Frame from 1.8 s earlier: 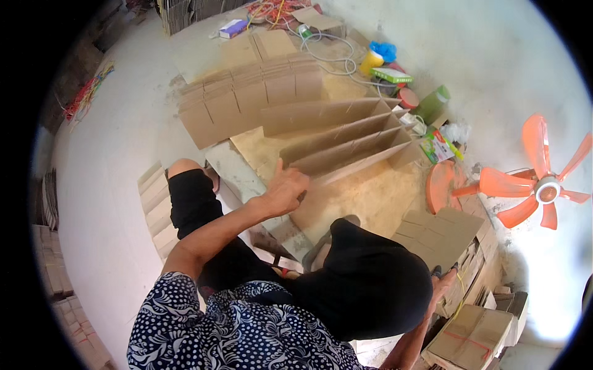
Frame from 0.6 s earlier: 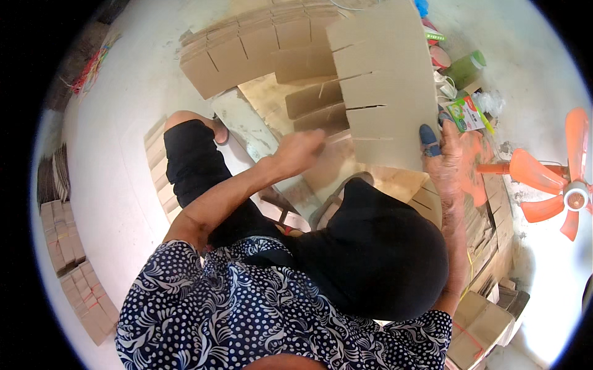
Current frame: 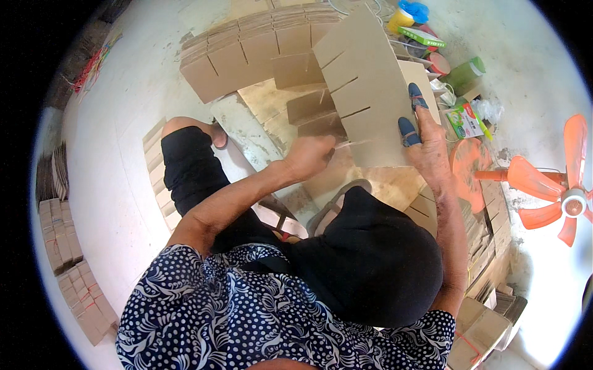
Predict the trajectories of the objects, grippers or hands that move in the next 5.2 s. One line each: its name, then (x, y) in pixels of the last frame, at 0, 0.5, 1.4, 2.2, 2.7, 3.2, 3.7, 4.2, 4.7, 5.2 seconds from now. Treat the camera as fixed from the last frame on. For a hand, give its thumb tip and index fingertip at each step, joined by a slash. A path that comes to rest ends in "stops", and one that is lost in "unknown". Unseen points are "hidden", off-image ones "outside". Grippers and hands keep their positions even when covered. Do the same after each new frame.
cardboard divider grid: (313, 109) (308, 114) (309, 115) (305, 102) (302, 111) (302, 110) (304, 109) (310, 100) (343, 96) (343, 95)
short slotted cardboard sheet: (366, 91) (355, 94) (356, 89) (342, 80) (344, 89) (334, 94) (325, 89) (326, 86) (321, 92) (319, 90)
short slotted cardboard sheet: (419, 81) (419, 81) (419, 81) (419, 81) (419, 81) (419, 81) (419, 81) (419, 81) (419, 81) (404, 108)
left hand: (327, 154)/(326, 149) (332, 158)/(331, 150) (294, 111)/(294, 102) (283, 65)/(286, 56) (283, 88)/(290, 83) (284, 83)/(293, 76) (287, 79)/(290, 75) (316, 150)/(316, 137) (318, 148)/(320, 141) (352, 139)/(357, 131)
right hand: (408, 125)/(410, 102) (393, 139)/(399, 97) (390, 134)/(399, 94) (374, 121)/(380, 89) (371, 134)/(377, 103) (362, 131)/(361, 96) (359, 124)/(351, 103) (358, 121)/(353, 100) (354, 134)/(340, 110) (437, 137)/(445, 134)

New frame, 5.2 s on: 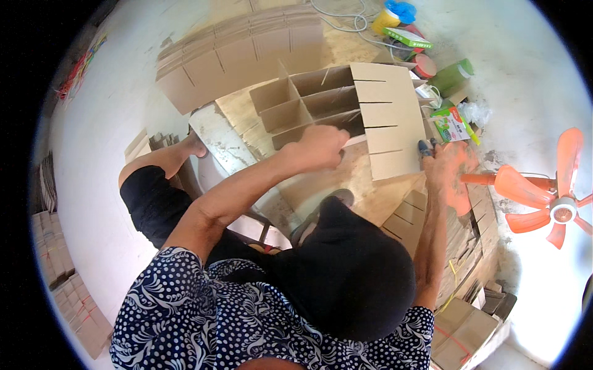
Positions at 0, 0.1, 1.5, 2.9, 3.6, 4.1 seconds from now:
cardboard divider grid: (324, 106) (324, 107) (280, 125) (300, 129) (262, 133) (250, 135)
short slotted cardboard sheet: (298, 102) (299, 103) (254, 122) (261, 117) (246, 129) (245, 126)
short slotted cardboard sheet: (389, 118) (389, 122) (315, 95) (358, 112) (329, 103) hidden
short slotted cardboard sheet: hidden hidden hidden (405, 241) (399, 149) (323, 105)
left hand: (334, 153)/(339, 144) (322, 158)/(326, 150) (297, 174)/(298, 167) (289, 166)/(292, 160) (282, 185)/(285, 173) (282, 186)/(287, 172)
right hand: (423, 147)/(432, 143) (422, 152)/(424, 145) (373, 129)/(364, 103) (409, 261)/(420, 261) (427, 204)/(436, 192) (375, 119)/(376, 89)

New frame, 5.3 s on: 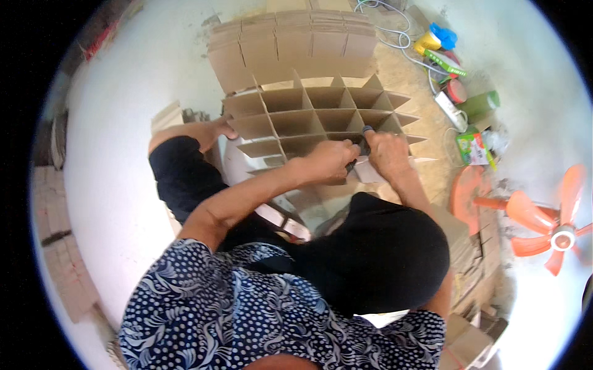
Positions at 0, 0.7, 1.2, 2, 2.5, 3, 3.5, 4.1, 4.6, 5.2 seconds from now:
cardboard divider grid: (317, 122) (343, 155) (337, 66) (156, 132) stops
short slotted cardboard sheet: hidden (439, 245) (446, 246) (478, 182) (457, 67) (417, 63) (402, 47) (414, 55) (419, 58) (410, 58)
long slotted cardboard strip: hidden hidden hidden hidden (337, 62) (317, 79) (310, 94) (320, 85) (305, 73) (314, 72)
left hand: (340, 171)/(348, 160) (296, 150)/(314, 139) (264, 72)/(267, 62) (182, 133)/(173, 122) (355, 54)/(361, 40) (328, 72)/(327, 67) (331, 83)/(349, 76) (336, 73)/(346, 70) (321, 67)/(327, 58) (318, 61)/(322, 57)
right hand: (373, 144)/(373, 142) (349, 183)/(354, 173) (421, 273)/(436, 274) (475, 225)/(484, 217) (458, 120)/(473, 98) (422, 119)/(435, 89) (420, 111)/(427, 80) (423, 118)/(439, 84) (417, 119)/(435, 89) (421, 121)/(433, 87)

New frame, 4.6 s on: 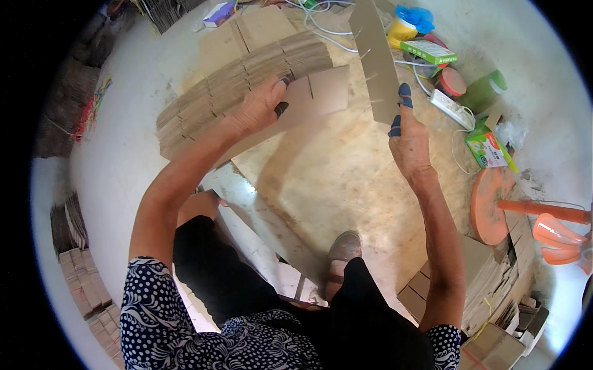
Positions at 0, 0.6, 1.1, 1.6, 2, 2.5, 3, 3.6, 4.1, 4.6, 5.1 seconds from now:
short slotted cardboard sheet: (374, 60) (365, 63) (364, 61) (380, 92) (373, 125) (375, 136) (380, 119) (391, 115) (363, 142) (370, 140) (372, 127)
long slotted cardboard strip: (269, 116) (274, 113) (285, 142) (307, 161) (308, 192) (312, 203) (301, 189) (314, 206) (307, 232) (308, 226) (324, 226)
long slotted cardboard strip: hidden hidden hidden hidden hidden (261, 104) (295, 156) (303, 171) (297, 203) (303, 196) (312, 210)
long slotted cardboard strip: hidden hidden hidden hidden hidden hidden hidden hidden hidden (254, 103) (286, 159)
left hand: (283, 103)/(285, 92) (274, 101)/(277, 96) (312, 127)/(313, 122) (362, 142)/(367, 137) (365, 176)/(368, 169) (252, 78)/(251, 69) (307, 154)/(313, 149) (366, 154)/(373, 148) (354, 180)/(361, 175) (253, 88)/(251, 80) (282, 154)/(289, 146)
right hand: (396, 128)/(405, 88) (400, 130)/(401, 88) (398, 136)/(401, 90) (405, 164)/(406, 125) (406, 181)/(407, 153) (398, 157)/(399, 129) (401, 147)/(407, 108) (411, 159)/(420, 118) (389, 175)/(389, 136) (394, 175)/(396, 140) (393, 178)/(400, 131)

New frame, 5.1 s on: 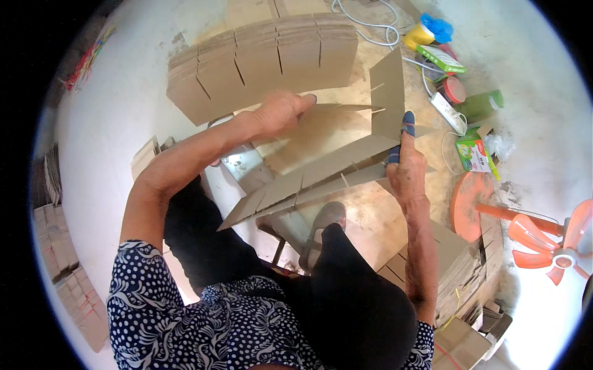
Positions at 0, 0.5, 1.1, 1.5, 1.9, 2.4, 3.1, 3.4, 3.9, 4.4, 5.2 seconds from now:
short slotted cardboard sheet: (388, 106) (394, 113) (377, 126) (383, 126) (386, 124) (397, 122) (372, 129) (407, 117) (451, 135) (453, 147) hidden
long slotted cardboard strip: (324, 190) (333, 205) (320, 205) (316, 199) (310, 202) (336, 213) (317, 201) (359, 191) (382, 180) (391, 168) (358, 197)
long slotted cardboard strip: (315, 173) (324, 186) (315, 192) (306, 190) (309, 178) (331, 200) (316, 184) (349, 167) (378, 160) (388, 147) (359, 169)
long slotted cardboard strip: (296, 120) (301, 133) (309, 159) (306, 157) (308, 157) (321, 184) (308, 175) (344, 149) (374, 138) (380, 126) (345, 143)
long slotted cardboard strip: hidden hidden (266, 72) (275, 66) (277, 103) (283, 118) (285, 113) (320, 109) (367, 108) (370, 106) (336, 114)
short slotted cardboard sheet: hidden hidden hidden hidden hidden hidden hidden (419, 272) (419, 272) (434, 267) (443, 203)
left hand: (294, 115)/(302, 109) (322, 129)/(330, 118) (322, 76)/(324, 57) (270, 54)/(272, 47) (289, 96)/(298, 90) (312, 115)/(317, 107) (345, 131)/(359, 119) (270, 218)/(290, 202) (293, 198)/(307, 184) (306, 168)/(311, 166) (320, 200)/(324, 193)
right hand: (396, 155)/(411, 116) (400, 170)/(414, 132) (386, 170)/(394, 139) (389, 164)/(397, 132) (394, 167)/(400, 139) (401, 177)/(408, 146) (383, 168)/(385, 132) (424, 150)/(421, 130) (453, 221)/(462, 203) (413, 291)/(433, 289) (448, 233)/(473, 220)

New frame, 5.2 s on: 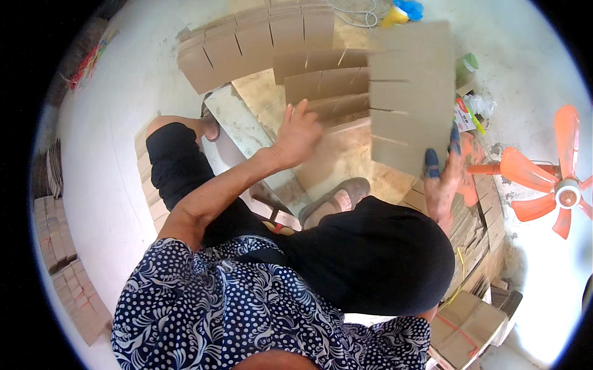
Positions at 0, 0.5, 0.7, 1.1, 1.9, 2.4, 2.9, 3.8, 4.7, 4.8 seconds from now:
short slotted cardboard sheet: hidden hidden hidden hidden (427, 93) (418, 79) (411, 71) (407, 74) (414, 79) (413, 78)
long slotted cardboard strip: (345, 134) (342, 142) (340, 146) (338, 149) (335, 149) (325, 147) (326, 139) (321, 143) (338, 144) (338, 141)
long slotted cardboard strip: (343, 108) (334, 112) (333, 114) (332, 119) (332, 123) (324, 123) (318, 119) (315, 121) (321, 124) (320, 122)
long slotted cardboard strip: (329, 85) (319, 87) (318, 88) (316, 87) (312, 88) (307, 86) (314, 84) (313, 100) stops
long slotted cardboard strip: (320, 62) (307, 63) (307, 63) (305, 63) (303, 63) (298, 63) (299, 61) (297, 63) (310, 73) (309, 73)
short slotted cardboard sheet: (412, 97) (379, 81) (380, 81) (376, 85) (370, 84) (357, 78) (359, 74) (349, 77) (337, 80) (335, 82)
left hand: (309, 138)/(313, 131) (306, 142)/(315, 134) (308, 144)/(315, 136) (307, 146)/(312, 139) (318, 129)/(321, 114) (306, 119)/(312, 113) (298, 86)/(301, 73) (307, 95)/(310, 83) (296, 75)/(297, 73) (296, 75)/(297, 72)
right hand: (434, 150)/(453, 131) (420, 114)/(427, 89) (418, 114)/(425, 89) (419, 129)/(420, 100) (405, 130)/(411, 94) (399, 126)/(405, 91) (396, 129)/(403, 101) (384, 131)/(393, 100) (372, 131)/(370, 105) (370, 131)/(367, 105)

